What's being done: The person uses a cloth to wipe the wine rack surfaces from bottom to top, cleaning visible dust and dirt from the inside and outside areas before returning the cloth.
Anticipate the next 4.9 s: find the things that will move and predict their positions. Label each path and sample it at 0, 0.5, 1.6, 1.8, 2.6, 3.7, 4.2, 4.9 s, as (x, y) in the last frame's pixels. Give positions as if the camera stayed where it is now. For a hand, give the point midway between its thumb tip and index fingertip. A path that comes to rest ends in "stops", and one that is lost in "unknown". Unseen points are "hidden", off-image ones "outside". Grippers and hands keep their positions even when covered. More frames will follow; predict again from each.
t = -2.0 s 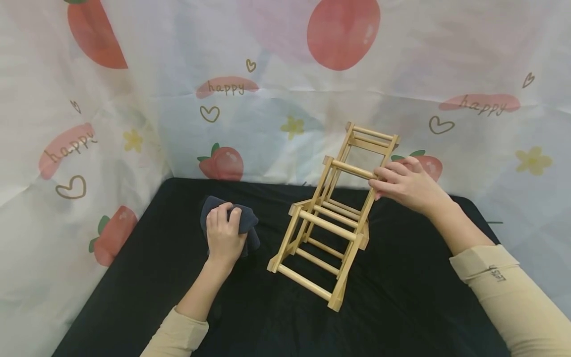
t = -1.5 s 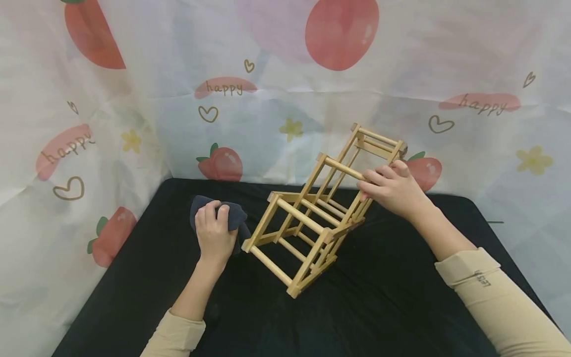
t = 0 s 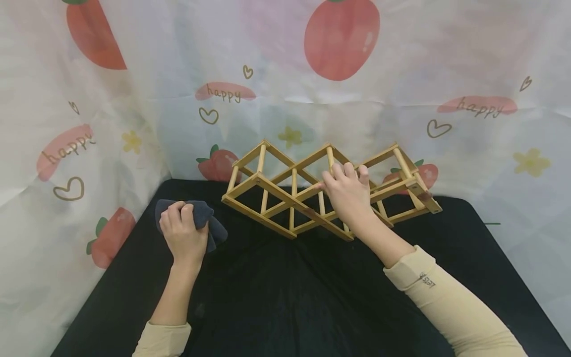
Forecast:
dark blue-gray cloth: (191, 221) (200, 221) (221, 224) (221, 225) (225, 224) (275, 210) (283, 207) (283, 209)
left hand: (208, 209) (217, 211) (240, 214) (239, 214) (245, 214) (303, 208) (320, 206) (323, 210)
right hand: (333, 182) (324, 180) (333, 181) (348, 184) (430, 213) (430, 223) stops

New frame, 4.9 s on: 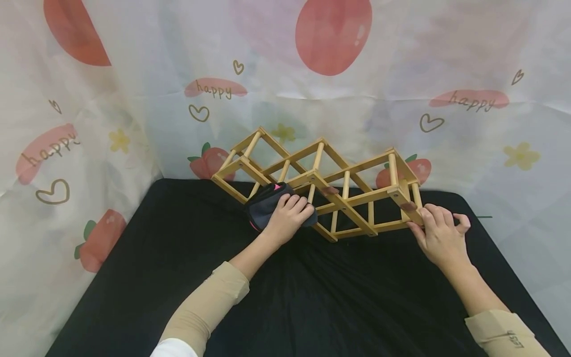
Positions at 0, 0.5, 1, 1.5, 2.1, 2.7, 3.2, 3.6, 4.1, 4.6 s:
dark blue-gray cloth: (277, 207) (288, 219) (287, 218) (277, 208) (277, 208) (278, 209) (266, 204) (277, 210) (279, 212) (271, 202)
left hand: (317, 208) (325, 219) (323, 219) (310, 211) (311, 209) (311, 207) (299, 203) (312, 211) (313, 213) (307, 203)

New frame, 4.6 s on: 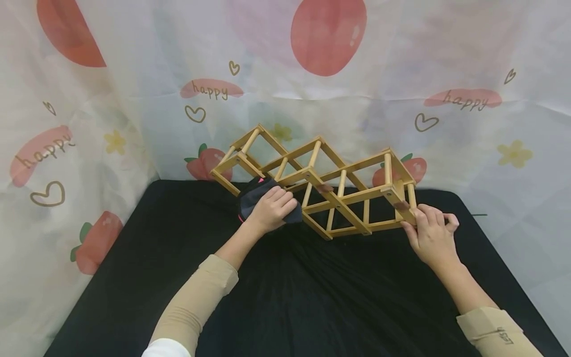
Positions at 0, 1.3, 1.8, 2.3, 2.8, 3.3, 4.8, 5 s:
dark blue-gray cloth: (268, 202) (276, 208) (280, 216) (268, 203) (282, 194) (300, 192) (303, 195) (304, 196)
left hand: (304, 203) (311, 210) (316, 218) (305, 206) (322, 197) (346, 198) (351, 202) (352, 201)

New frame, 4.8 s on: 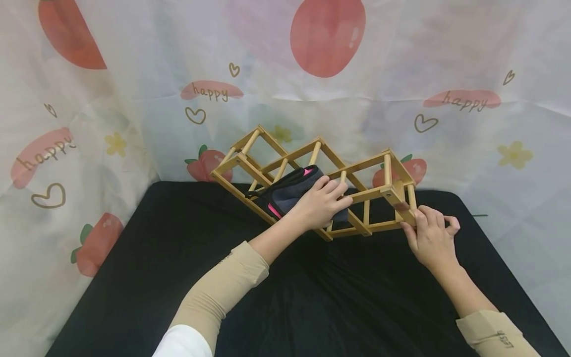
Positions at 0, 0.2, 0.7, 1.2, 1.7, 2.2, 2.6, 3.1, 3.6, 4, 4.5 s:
dark blue-gray cloth: (303, 196) (304, 197) (307, 200) (322, 215) (317, 210) (304, 194) (309, 197) (320, 211) (324, 219) (311, 204) (317, 207)
left hand: (351, 203) (352, 202) (355, 202) (365, 219) (361, 213) (352, 198) (355, 200) (364, 216) (368, 224) (357, 208) (360, 213)

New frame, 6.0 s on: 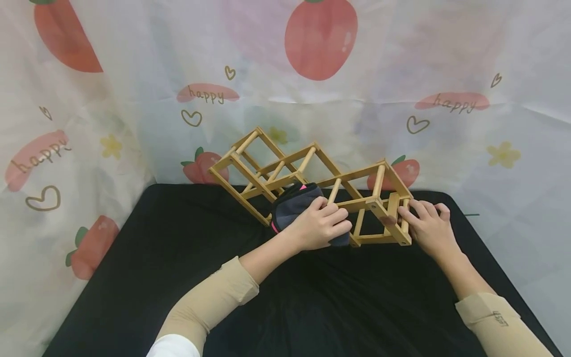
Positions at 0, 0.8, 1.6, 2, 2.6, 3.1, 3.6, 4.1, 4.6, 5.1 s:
dark blue-gray cloth: (307, 214) (320, 232) (354, 239) (355, 240) (357, 241) (357, 243) (358, 245) (365, 255) (352, 249) (331, 232)
left hand: (352, 222) (370, 248) (408, 268) (413, 265) (414, 268) (414, 270) (414, 274) (424, 286) (411, 276) (384, 251)
right hand: (411, 213) (406, 235) (409, 235) (410, 235) (409, 234) (408, 234) stops

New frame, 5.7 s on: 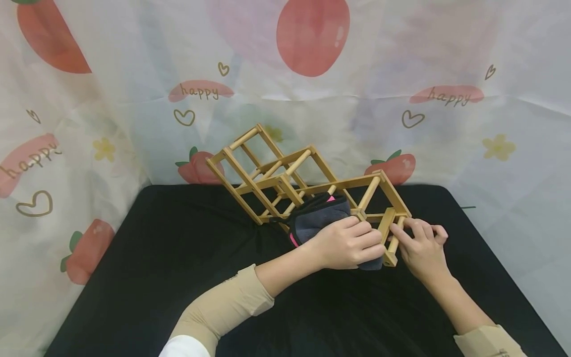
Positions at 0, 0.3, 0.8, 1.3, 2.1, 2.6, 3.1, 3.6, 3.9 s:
dark blue-gray cloth: (333, 229) (336, 233) (342, 246) (352, 249) (353, 251) (360, 267) (351, 246) (358, 262) (347, 252)
left hand: (387, 242) (393, 247) (403, 269) (411, 277) (409, 284) (410, 302) (405, 279) (408, 294) (399, 283)

